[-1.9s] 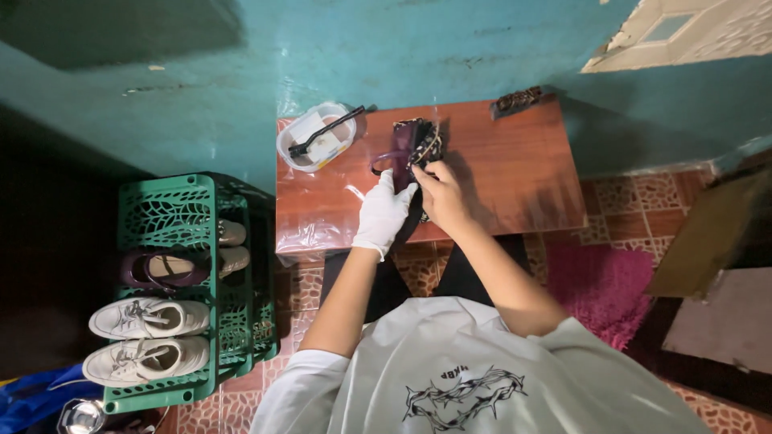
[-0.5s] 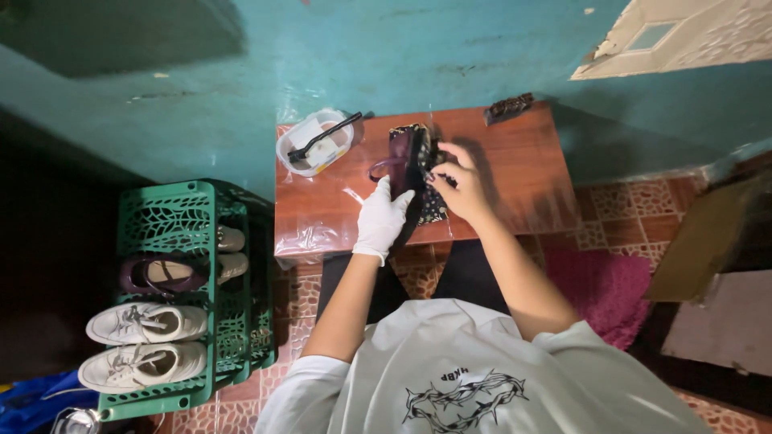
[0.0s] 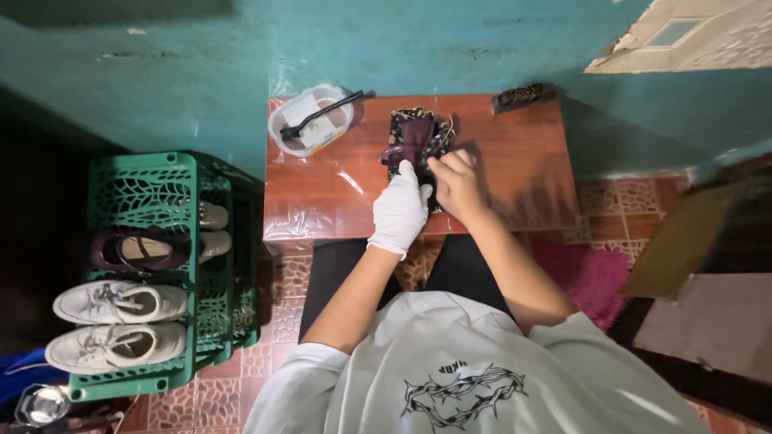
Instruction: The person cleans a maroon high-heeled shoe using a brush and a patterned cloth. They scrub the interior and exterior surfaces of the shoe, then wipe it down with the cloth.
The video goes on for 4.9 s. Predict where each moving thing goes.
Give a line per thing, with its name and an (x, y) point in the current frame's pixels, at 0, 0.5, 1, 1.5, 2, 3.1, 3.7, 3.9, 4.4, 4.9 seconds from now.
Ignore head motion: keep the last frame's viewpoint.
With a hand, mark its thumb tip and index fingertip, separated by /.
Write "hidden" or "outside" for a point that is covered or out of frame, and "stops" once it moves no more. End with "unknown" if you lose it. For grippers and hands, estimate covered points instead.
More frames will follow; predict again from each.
maroon strap shoe: (411, 160) (416, 158) (416, 156) (416, 154) (412, 154) (417, 168) (419, 174) (415, 179) (416, 180) (422, 181)
black floral patterned cloth: (439, 142) (441, 155) (443, 142) (443, 155) (438, 139) (451, 152) (451, 168) (447, 166) (450, 166) (444, 152)
left hand: (428, 188)/(405, 163) (429, 192)/(405, 164) (433, 190)/(414, 171) (428, 186)/(415, 175) (427, 189)/(409, 170) (431, 182)/(406, 162) (435, 185)/(422, 169) (422, 191)/(408, 174) stops
right hand: (439, 168)/(427, 165) (433, 161)/(446, 162) (446, 169)/(433, 167) (446, 173)/(456, 157) (428, 162)/(425, 157) (444, 164)/(444, 160) (445, 152)/(443, 144) (457, 144)/(459, 138) (458, 149)/(461, 142) (449, 147)/(452, 141)

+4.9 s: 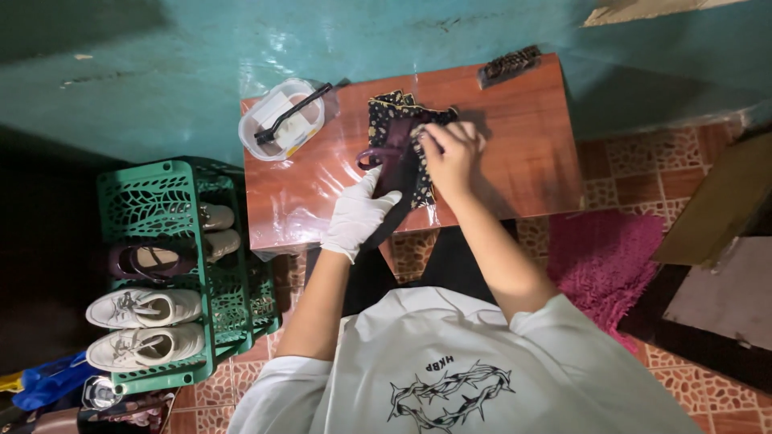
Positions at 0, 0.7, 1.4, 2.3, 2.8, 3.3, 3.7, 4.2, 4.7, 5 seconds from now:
maroon strap shoe: (396, 176) (403, 165) (403, 161) (404, 164) (406, 166) (406, 164) (405, 162) (380, 174) stops
black floral patterned cloth: (417, 142) (430, 140) (432, 126) (427, 121) (423, 121) (429, 119) (423, 120) (417, 135) (422, 145) (425, 135)
left hand: (405, 194)/(387, 168) (409, 196)/(393, 171) (400, 202)/(392, 177) (402, 202)/(396, 186) (401, 205)/(400, 194) (400, 201)/(398, 195) (402, 201)/(397, 189) (389, 194)/(379, 168) (385, 185)/(372, 164) (384, 184)/(371, 162)
right hand: (422, 135)/(424, 129) (438, 135)/(440, 131) (442, 145)/(431, 142) (452, 141)/(437, 145) (450, 141)/(441, 142) (453, 148)/(441, 148) (454, 139)/(442, 132) (430, 153)/(419, 153) (425, 146)/(417, 145) (428, 154)/(418, 155)

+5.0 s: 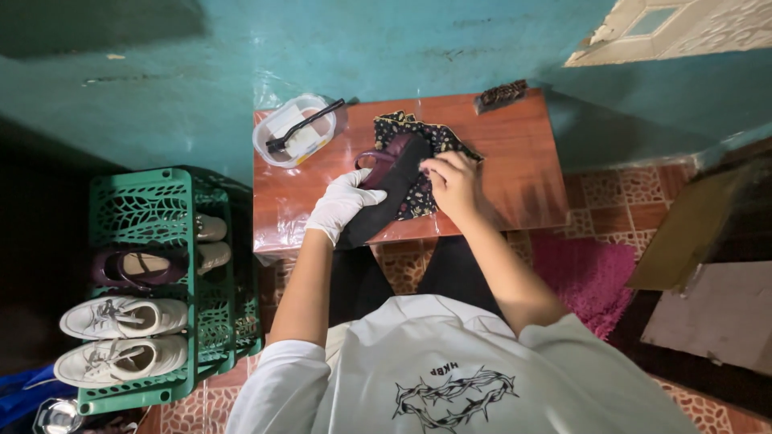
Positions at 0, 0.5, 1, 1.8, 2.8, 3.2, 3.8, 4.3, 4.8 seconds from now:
maroon strap shoe: (387, 184) (387, 184) (386, 185) (389, 182) (395, 173) (395, 173) (363, 183) (392, 181) (393, 182)
black floral patterned cloth: (431, 149) (431, 142) (426, 144) (425, 149) (420, 147) (426, 146) (416, 163) (429, 154) (430, 141)
left hand: (391, 192)/(377, 173) (393, 194)/(381, 177) (392, 194)/(378, 174) (395, 196)/(381, 177) (405, 203)/(389, 181) (403, 200)/(387, 180) (363, 179)/(358, 175) (400, 176)/(390, 168) (404, 177)/(396, 169)
right hand: (432, 167)/(423, 167) (417, 171)/(409, 175) (424, 159)/(416, 164) (430, 161)/(421, 162) (409, 168)/(408, 170) (407, 177)/(407, 178) (436, 169)/(436, 162) (436, 166)/(431, 164) (399, 172)/(397, 169)

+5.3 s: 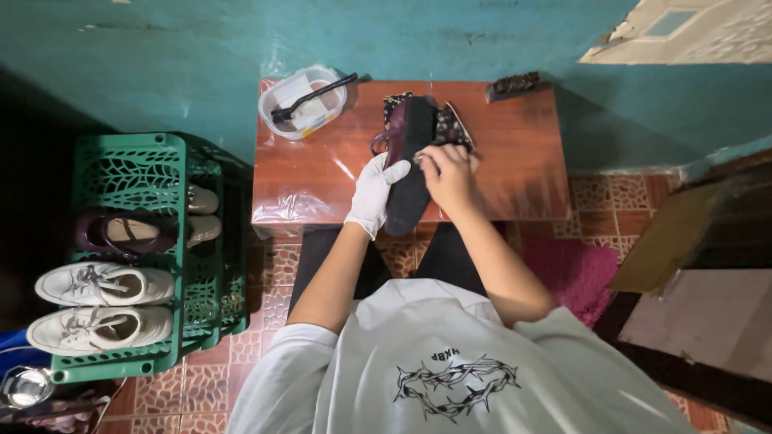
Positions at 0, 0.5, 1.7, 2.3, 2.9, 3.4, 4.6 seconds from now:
maroon strap shoe: (408, 162) (403, 133) stops
black floral patterned cloth: (446, 129) (445, 131) (447, 135) (444, 137) (448, 143) (438, 146) (440, 158)
left hand: (417, 159)/(408, 155) (398, 122)/(395, 130) (398, 125)/(396, 135) (399, 126)/(395, 135) (395, 126)/(389, 133) stops
right hand: (422, 159)/(421, 154) (436, 159)/(434, 154) (437, 171)/(435, 176) (429, 174)/(424, 175) (442, 176)/(431, 178) (429, 191)/(420, 190) (431, 196)/(422, 202)

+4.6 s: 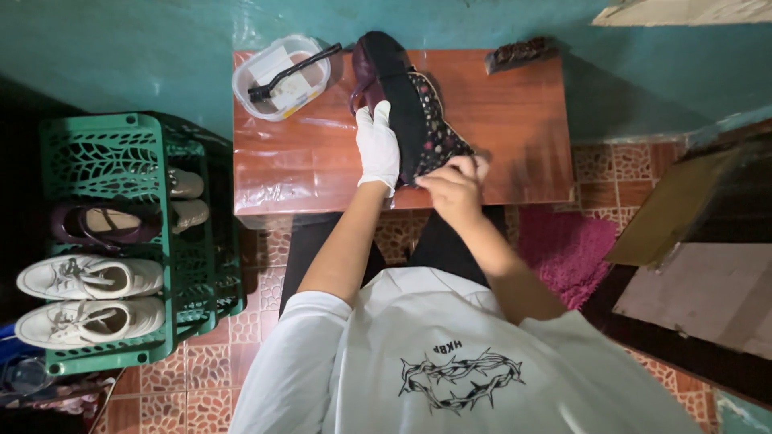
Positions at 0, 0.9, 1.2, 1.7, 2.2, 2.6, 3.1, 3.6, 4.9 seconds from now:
maroon strap shoe: (393, 107) (394, 105) (394, 110) (396, 113) (395, 111) (396, 111) (397, 108) (411, 131) (424, 133)
black floral patterned cloth: (435, 135) (440, 112) (439, 105) (437, 103) (436, 95) (432, 93) (432, 110) (435, 129) (397, 109)
left hand: (385, 100)/(376, 104) (389, 98)/(376, 102) (388, 101)/(387, 109) (381, 112)/(380, 117) (388, 109)/(383, 113) (393, 105)/(383, 110) (407, 113)/(395, 107) (423, 149)/(414, 131) (425, 156)/(432, 152)
right hand: (425, 177)/(416, 183) (436, 148)/(427, 150) (425, 136)/(418, 136) (438, 122)/(435, 122) (409, 129)/(406, 129) (417, 118)/(414, 115) (443, 109)/(440, 103) (443, 115)/(442, 110) (445, 169)/(434, 177)

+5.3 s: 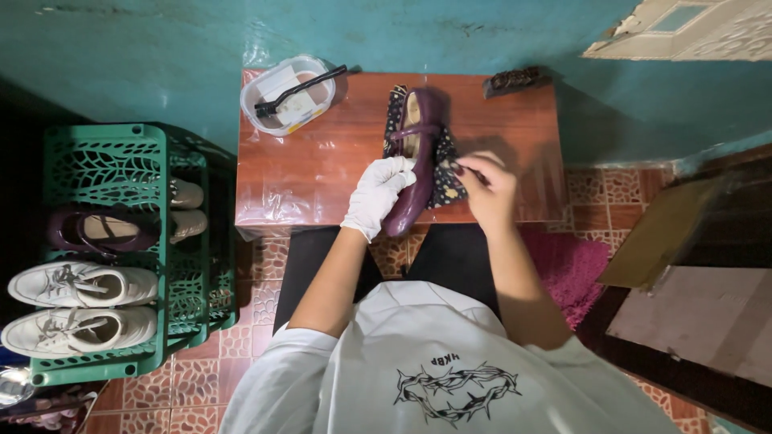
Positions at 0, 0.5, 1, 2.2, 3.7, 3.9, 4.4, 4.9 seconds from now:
maroon strap shoe: (416, 159) (417, 159) (415, 159) (386, 173) (392, 158) (420, 146) (405, 159) (405, 159)
black floral patterned cloth: (443, 166) (444, 157) (437, 151) (444, 171) (439, 163) (425, 179) (414, 117) (429, 180)
left hand: (411, 174)/(413, 169) (414, 173)/(416, 168) (406, 170)/(408, 166) (423, 186)/(399, 152) (436, 176)/(415, 134) (427, 171)/(412, 106) (402, 195)/(384, 134) (402, 191)/(384, 135)
right hand: (460, 167)/(455, 163) (446, 172)/(437, 167) (432, 185)/(420, 184) (482, 165)/(489, 154) (472, 130)/(471, 125) (432, 138)/(429, 137) (426, 152)/(417, 149) (447, 151)/(442, 147)

